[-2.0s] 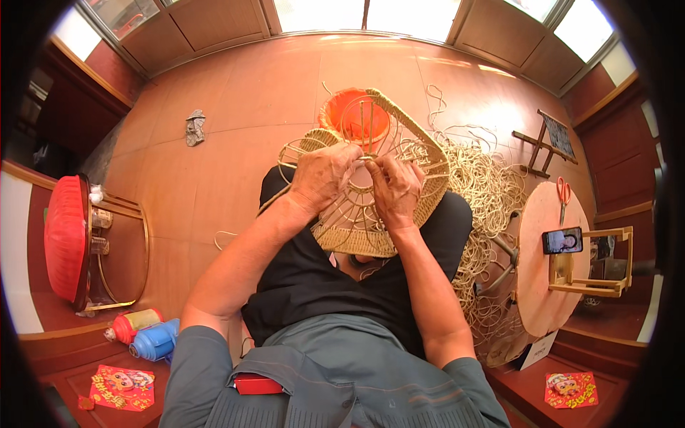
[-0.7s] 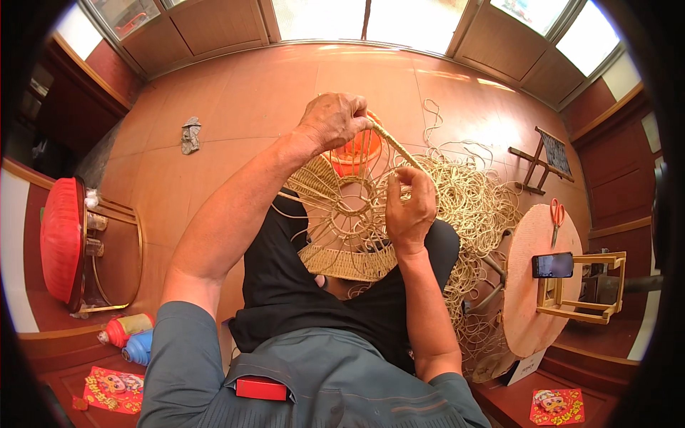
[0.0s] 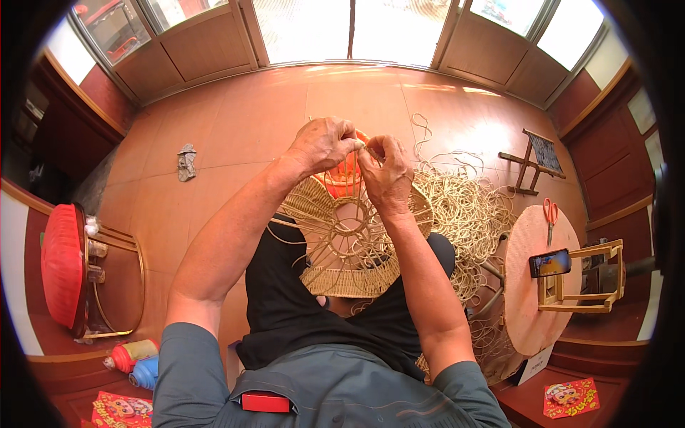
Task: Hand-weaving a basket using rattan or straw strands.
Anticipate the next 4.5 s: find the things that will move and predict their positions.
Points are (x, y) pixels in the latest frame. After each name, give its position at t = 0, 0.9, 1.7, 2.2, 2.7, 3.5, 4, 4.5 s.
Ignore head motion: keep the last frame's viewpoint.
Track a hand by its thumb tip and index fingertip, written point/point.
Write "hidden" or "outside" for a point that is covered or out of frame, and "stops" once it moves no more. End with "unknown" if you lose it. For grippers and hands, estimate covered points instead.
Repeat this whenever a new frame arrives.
long straw weaving strand: (356, 160) (328, 177) (323, 187) (348, 231) (344, 300) (336, 231) (152, 184) (259, 294)
left hand: (358, 144)/(347, 145) (361, 158)/(355, 166) (349, 216)/(341, 223) (339, 235)/(324, 239) (364, 253)/(354, 258) (309, 243)/(322, 261) unknown
right hand: (365, 150)/(372, 146) (361, 154)/(373, 148) (346, 250)/(352, 227) (357, 230)/(348, 234) (343, 315)/(337, 325) (356, 215)/(353, 206) (356, 203)/(362, 197) (363, 207)/(367, 202)

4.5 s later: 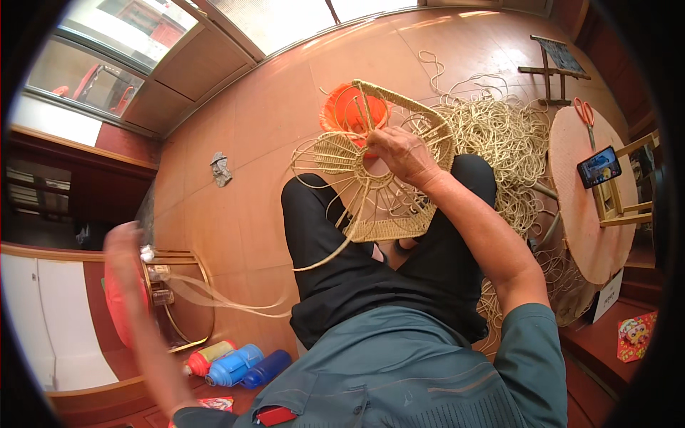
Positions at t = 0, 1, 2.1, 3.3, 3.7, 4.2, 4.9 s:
long straw weaving strand: (305, 267) (227, 314) (255, 292) (308, 259) (302, 220) (257, 313) (284, 200)
left hand: (130, 231)/(133, 224) (173, 280)/(172, 281) (379, 183)/(377, 169) (271, 255)/(263, 237) (265, 262)/(265, 253) (204, 273)/(200, 266) (371, 186)/(350, 145)
right hand: (376, 149)/(378, 142) (369, 152)/(362, 142) (382, 153)/(373, 146) (355, 150)/(363, 142) (361, 145)/(368, 140) (363, 158)/(368, 149) (373, 154)/(368, 146)

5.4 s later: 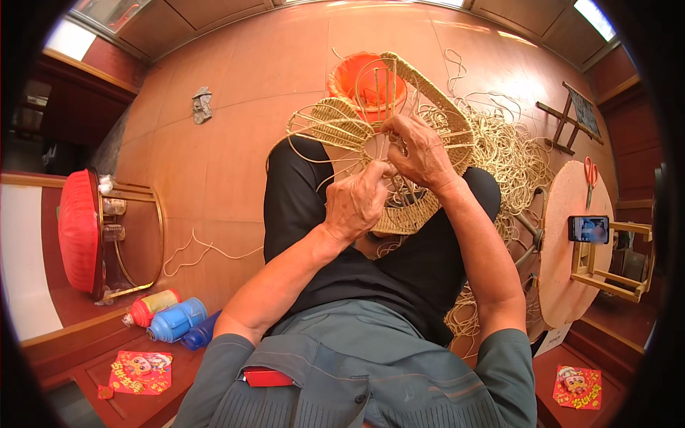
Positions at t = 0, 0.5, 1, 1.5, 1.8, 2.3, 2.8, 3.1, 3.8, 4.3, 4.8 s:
long straw weaving strand: (294, 148) (257, 199) (283, 200) (298, 172) (188, 266) (288, 138) (296, 142) (294, 143) (329, 180) (220, 177) (302, 195)
left hand: (380, 176)/(385, 168) (191, 256)/(182, 232) (189, 235)/(182, 222) (247, 202)/(250, 191) (120, 282)/(121, 281) (284, 188)/(288, 177) (375, 173)/(366, 127) (379, 173)/(368, 120) (374, 183)/(377, 176) (107, 212)/(109, 213) (253, 186)/(253, 170)
right hand: (390, 142)/(389, 129) (380, 134)/(392, 129) (375, 123)/(387, 124) (382, 124)/(392, 120) (376, 124)/(384, 122) (378, 129)/(385, 124) (386, 136)/(388, 129) (387, 136)/(387, 125) (390, 139)/(389, 128) (379, 135)/(386, 130) (374, 133)/(383, 131)

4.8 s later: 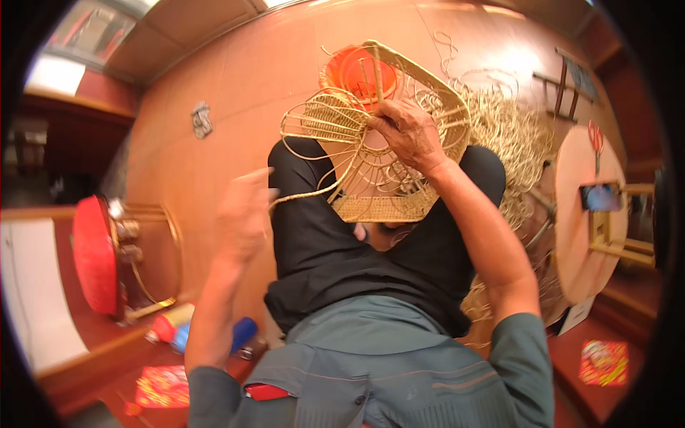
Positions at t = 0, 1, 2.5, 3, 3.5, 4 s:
long straw weaving strand: (305, 195) (302, 189) (375, 83) (374, 79) (373, 79) (354, 54)
left hand: (256, 192)/(254, 176) (207, 181)/(206, 173) (363, 77)/(348, 70) (364, 50)/(356, 49) (355, 49)/(349, 51) (357, 50)/(354, 55)
right hand: (368, 124)/(377, 120) (370, 122)/(380, 120) (388, 126)/(392, 116) (393, 131)/(390, 120) (402, 84)/(400, 69) (371, 49)/(363, 47)

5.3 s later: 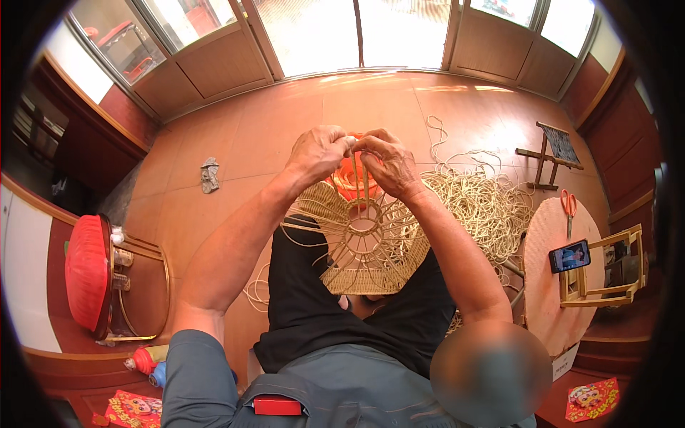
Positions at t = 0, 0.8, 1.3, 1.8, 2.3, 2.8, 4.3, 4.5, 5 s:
partly woven wire-frame basket: (362, 219) (360, 224) (377, 228) (366, 230) (367, 226) (384, 224) (372, 223) stops
long straw weaving strand: (353, 150) (153, 100) (226, 250) (319, 227) (225, 243) (244, 244) (235, 255) (232, 256) (215, 153)
right hand: (362, 151)/(357, 148) (356, 147)/(361, 138) (354, 146)/(358, 139) (360, 148)/(360, 141) (360, 149)/(363, 146) (365, 150)/(368, 148) (378, 153)/(369, 148) (368, 152)/(366, 148) (366, 146)/(367, 140)

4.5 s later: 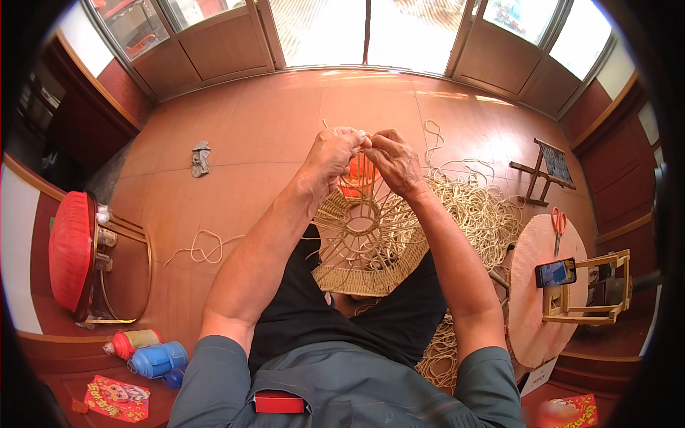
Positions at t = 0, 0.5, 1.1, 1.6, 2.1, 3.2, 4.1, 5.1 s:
long straw weaving strand: (219, 244) (209, 135) (293, 269) (238, 223) (336, 147) (338, 164) (359, 233) (324, 269)
left hand: (361, 131)/(368, 142) (91, 142)/(98, 134) (252, 222)/(254, 210) (146, 240)/(145, 243) (308, 151)/(310, 140) (351, 203)/(347, 207) (323, 184)/(316, 184) (325, 235)/(330, 248)
right hand: (368, 149)/(367, 145) (366, 144)/(367, 138) (361, 146)/(361, 140) (362, 143)/(362, 138) (359, 147)/(362, 142) (374, 196)/(375, 189) (358, 239)/(355, 249) (335, 225)/(344, 211)

